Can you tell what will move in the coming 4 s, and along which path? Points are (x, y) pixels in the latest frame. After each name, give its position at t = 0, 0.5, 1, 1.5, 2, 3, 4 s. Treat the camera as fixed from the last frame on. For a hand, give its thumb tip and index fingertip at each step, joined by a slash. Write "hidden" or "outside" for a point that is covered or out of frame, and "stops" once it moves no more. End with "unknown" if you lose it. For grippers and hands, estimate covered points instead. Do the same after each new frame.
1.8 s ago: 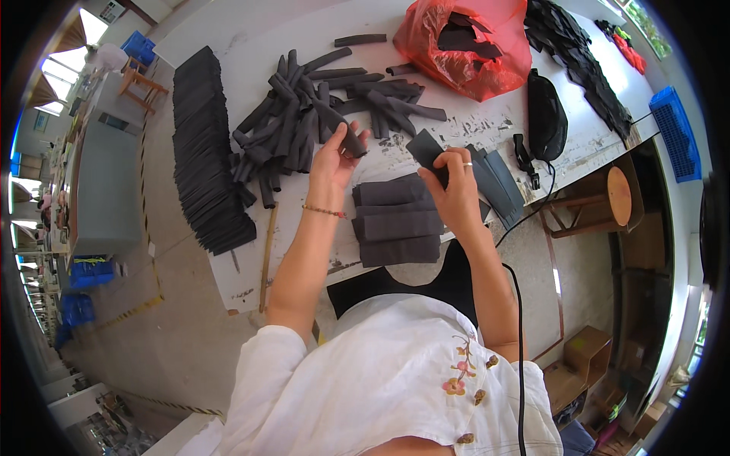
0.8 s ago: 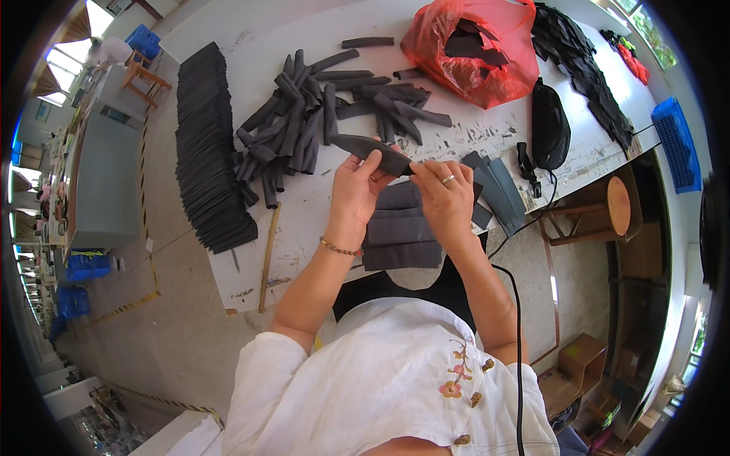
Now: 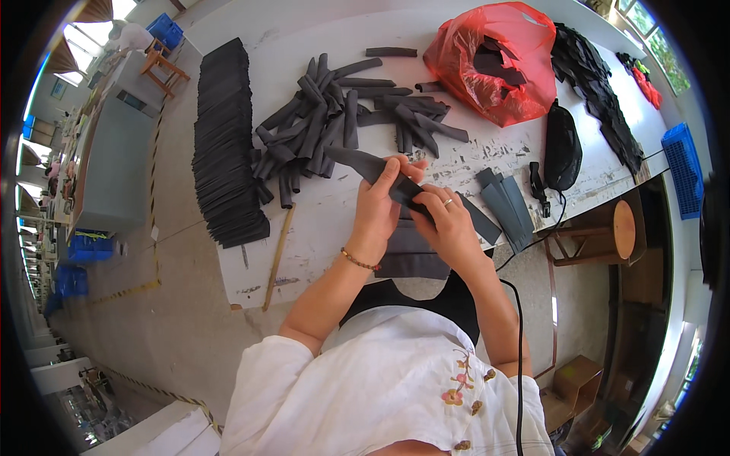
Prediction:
dark gray fabric sleeve: (367, 168) (356, 165) (365, 170) (379, 172) (375, 173) (378, 171) (406, 167)
left hand: (392, 159)/(404, 158) (379, 158)/(392, 155) (394, 165)/(409, 164) (374, 150)/(389, 141) (377, 154)/(393, 146) (375, 151)/(397, 141) (361, 161)/(374, 163)
right hand: (418, 213)/(422, 198) (419, 214)/(423, 202) (412, 211)/(413, 197) (425, 201)/(429, 195) (419, 199)/(421, 193) (423, 177)/(418, 184) (442, 179)/(438, 179)

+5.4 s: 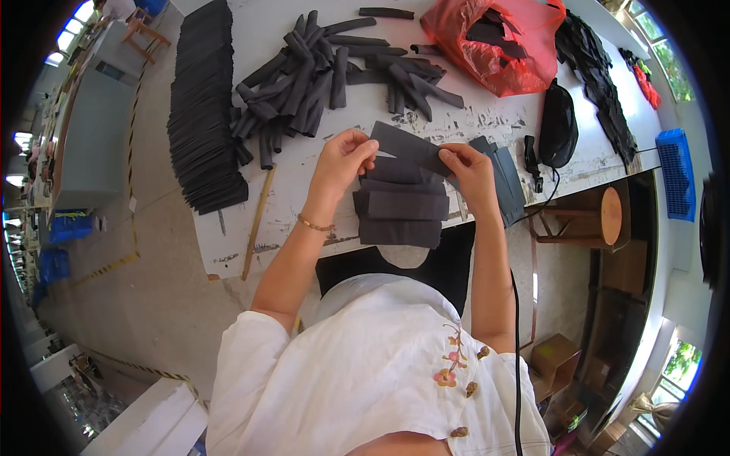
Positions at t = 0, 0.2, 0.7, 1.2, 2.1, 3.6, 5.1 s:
dark gray fabric sleeve: (411, 148) (406, 165) (424, 173) stops
dark gray fabric sleeve: (365, 76) (365, 76) (366, 77) (384, 101) (389, 119) (451, 139) (436, 149)
flat blue-gray insert strip: hidden hidden (459, 180) (454, 181) (471, 185) (488, 186) hidden
left hand: (371, 140)/(370, 147) (369, 165)/(360, 169) (379, 87)/(375, 94) (373, 97)/(375, 99) (387, 110)/(397, 115) (471, 148)/(464, 130) (442, 135)/(457, 133)
right hand: (441, 152)/(439, 150) (431, 161)/(431, 156) (462, 187)/(469, 178) (457, 199)/(461, 187) (472, 197)/(473, 181) (465, 189)/(489, 165) (461, 184)/(467, 183)

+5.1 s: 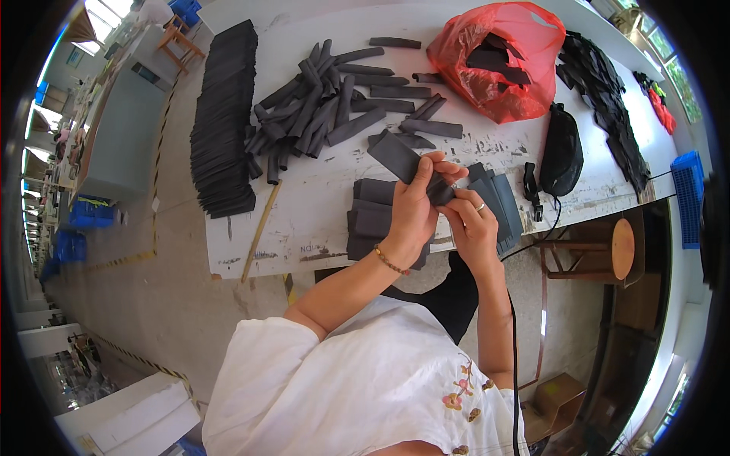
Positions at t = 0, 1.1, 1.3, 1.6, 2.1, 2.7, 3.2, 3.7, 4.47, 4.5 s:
dark gray fabric sleeve: (411, 169) (448, 176) (461, 182) (462, 190) (450, 184) (439, 198) (443, 194) (441, 194) (393, 193) (395, 192)
left hand: (423, 158)/(441, 156) (421, 151)/(439, 147) (425, 155)/(443, 152) (402, 160)/(407, 169) (401, 159)/(407, 157) (397, 164)/(407, 166) (392, 163)/(399, 159) (392, 165)/(398, 157) (367, 180)/(363, 176) (368, 176)/(364, 172)
right hand: (445, 207)/(450, 205) (468, 190)/(457, 193) (465, 192)/(458, 195) (459, 209)/(468, 200) (467, 193)/(459, 195) (467, 196)/(461, 199) (462, 195)/(461, 195) (485, 193)/(467, 188) (429, 184)/(433, 184) (430, 186)/(434, 186)

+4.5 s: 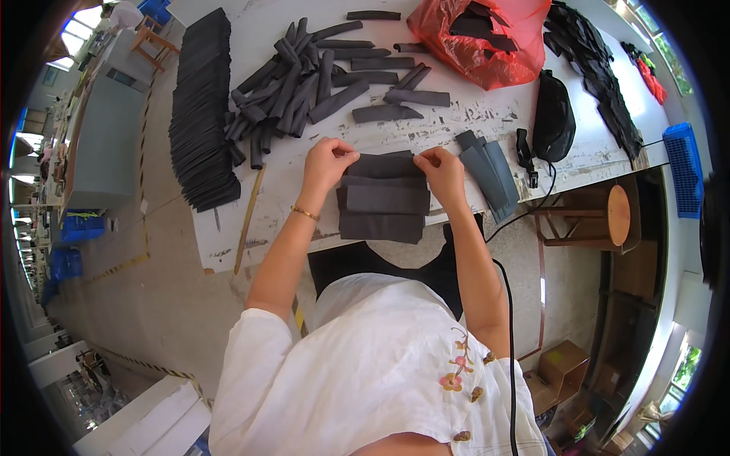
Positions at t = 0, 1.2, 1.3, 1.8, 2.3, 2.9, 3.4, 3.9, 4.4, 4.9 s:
dark gray fabric sleeve: (383, 164) (357, 165) stops
dark gray fabric sleeve: (387, 113) (393, 112) (384, 106) (375, 114) (389, 127) (382, 126) (379, 131) (383, 139) (380, 140) (389, 136)
flat blue-gray insert strip: hidden (491, 158) (471, 159) (418, 160) (426, 153) (425, 174) (427, 170) hidden hidden hidden
left hand: (354, 152)/(350, 148) (390, 117)/(382, 116) (383, 106)/(376, 107) (380, 104)/(377, 105) (396, 119)/(391, 115) (417, 132)/(432, 134) (417, 136)/(433, 137) (396, 121)/(416, 117) (394, 127)/(415, 121) (389, 119)/(416, 113)
right hand: (419, 157)/(424, 156) (487, 167)/(494, 163) (458, 170)/(473, 167) (422, 177)/(427, 151) (433, 168)/(435, 149) (420, 184)/(431, 163) (426, 181)/(434, 170) (429, 176)/(439, 173) (426, 175)/(432, 173) (419, 170)/(427, 168)

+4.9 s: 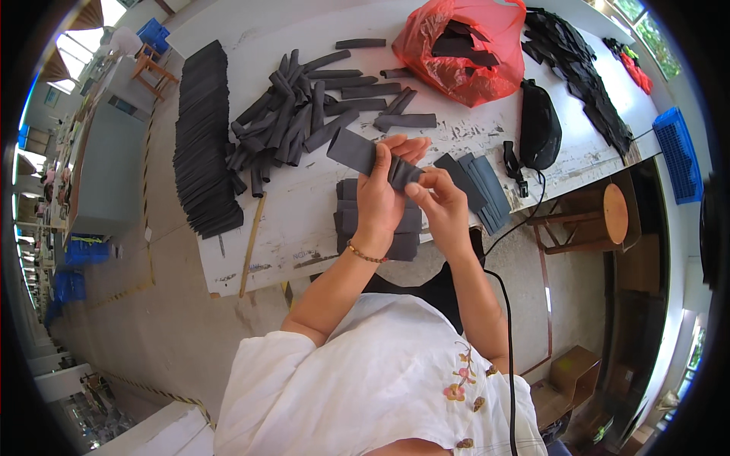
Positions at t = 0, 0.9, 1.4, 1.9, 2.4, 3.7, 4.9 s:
dark gray fabric sleeve: (374, 161) (393, 151) (380, 182) (357, 189) stops
dark gray fabric sleeve: (406, 121) (406, 121) (406, 121) (410, 120) (394, 118) (391, 146) (384, 156)
flat blue-gray insert strip: (461, 181) (461, 181) (461, 181) (456, 172) (478, 161) (448, 172) (430, 189)
left hand: (376, 145)/(402, 137) (347, 143)/(355, 137) (345, 182)/(343, 171) (400, 121)/(396, 113) (402, 120)/(400, 118) (394, 146)/(400, 142) (416, 159)/(426, 160)
right hand: (409, 190)/(416, 188) (431, 174)/(435, 169) (417, 187)/(417, 169) (456, 192)/(465, 179) (464, 186)/(463, 173) (440, 185)/(443, 170) (421, 203)/(428, 192)

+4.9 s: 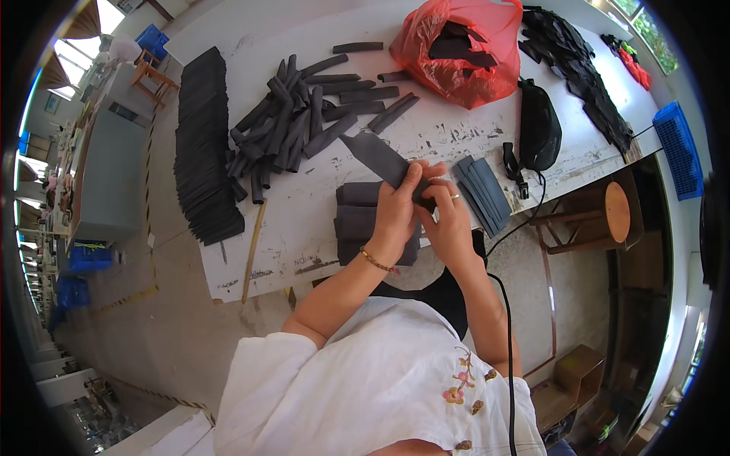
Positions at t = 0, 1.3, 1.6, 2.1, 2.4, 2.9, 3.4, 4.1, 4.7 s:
dark gray fabric sleeve: (383, 161) (379, 167) (380, 166) (376, 167) (364, 159) (390, 165) (406, 179) (385, 153) (378, 150)
left hand: (415, 164)/(425, 164) (394, 159)/(411, 151) unknown
right hand: (420, 207)/(427, 197) (421, 202)/(425, 197) (420, 201)/(424, 196) (413, 199)/(417, 192) (445, 182)/(440, 180) (413, 189)/(417, 189) (450, 197)/(440, 183) (426, 168)/(425, 166) (420, 174)/(416, 170)

